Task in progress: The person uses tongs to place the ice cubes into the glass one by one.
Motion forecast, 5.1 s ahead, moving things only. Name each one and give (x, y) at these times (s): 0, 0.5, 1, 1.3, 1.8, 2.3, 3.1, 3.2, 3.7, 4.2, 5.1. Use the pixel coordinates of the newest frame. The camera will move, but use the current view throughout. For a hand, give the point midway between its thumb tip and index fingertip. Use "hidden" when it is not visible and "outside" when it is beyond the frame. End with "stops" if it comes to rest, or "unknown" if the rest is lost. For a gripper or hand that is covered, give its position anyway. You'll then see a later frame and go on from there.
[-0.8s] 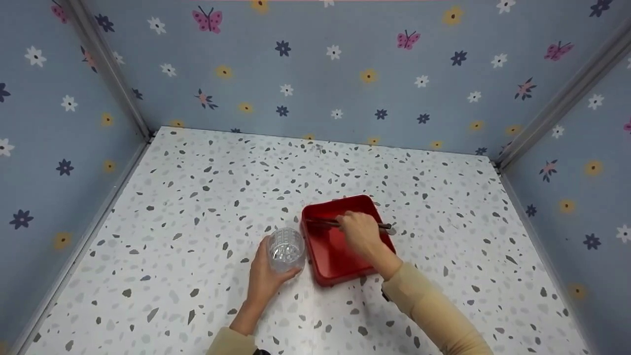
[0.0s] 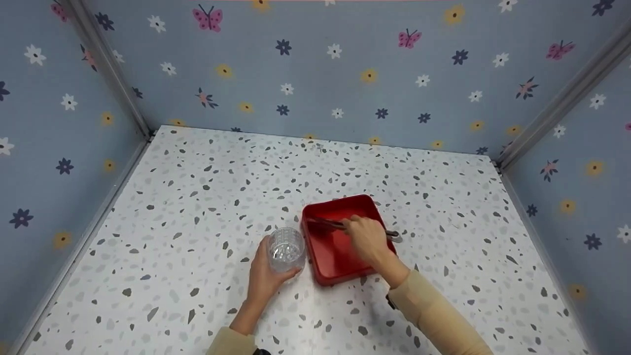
metal tongs: (354, 228) (361, 227) (366, 229) (363, 232) (353, 240) (346, 247) (346, 246) (349, 246) (365, 243) (389, 236) (421, 232)
clear ice cube: hidden (318, 214) (316, 210) (309, 212) (295, 223) (285, 230) hidden hidden hidden hidden hidden
right hand: (339, 225) (345, 223) (347, 220) (342, 223) (332, 233) (326, 240) (328, 239) (330, 239) (348, 233) (372, 224) (408, 219)

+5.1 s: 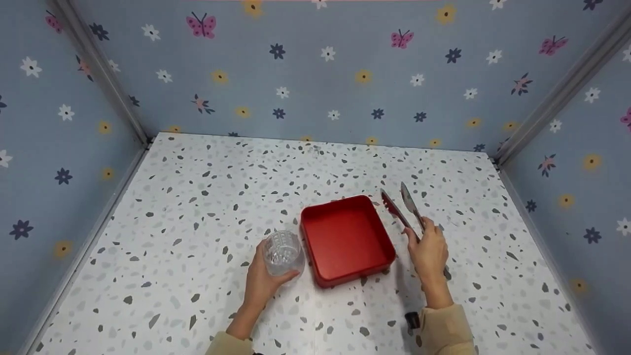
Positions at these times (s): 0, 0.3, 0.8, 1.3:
right hand: (407, 218) (411, 222) (410, 227) (409, 233)

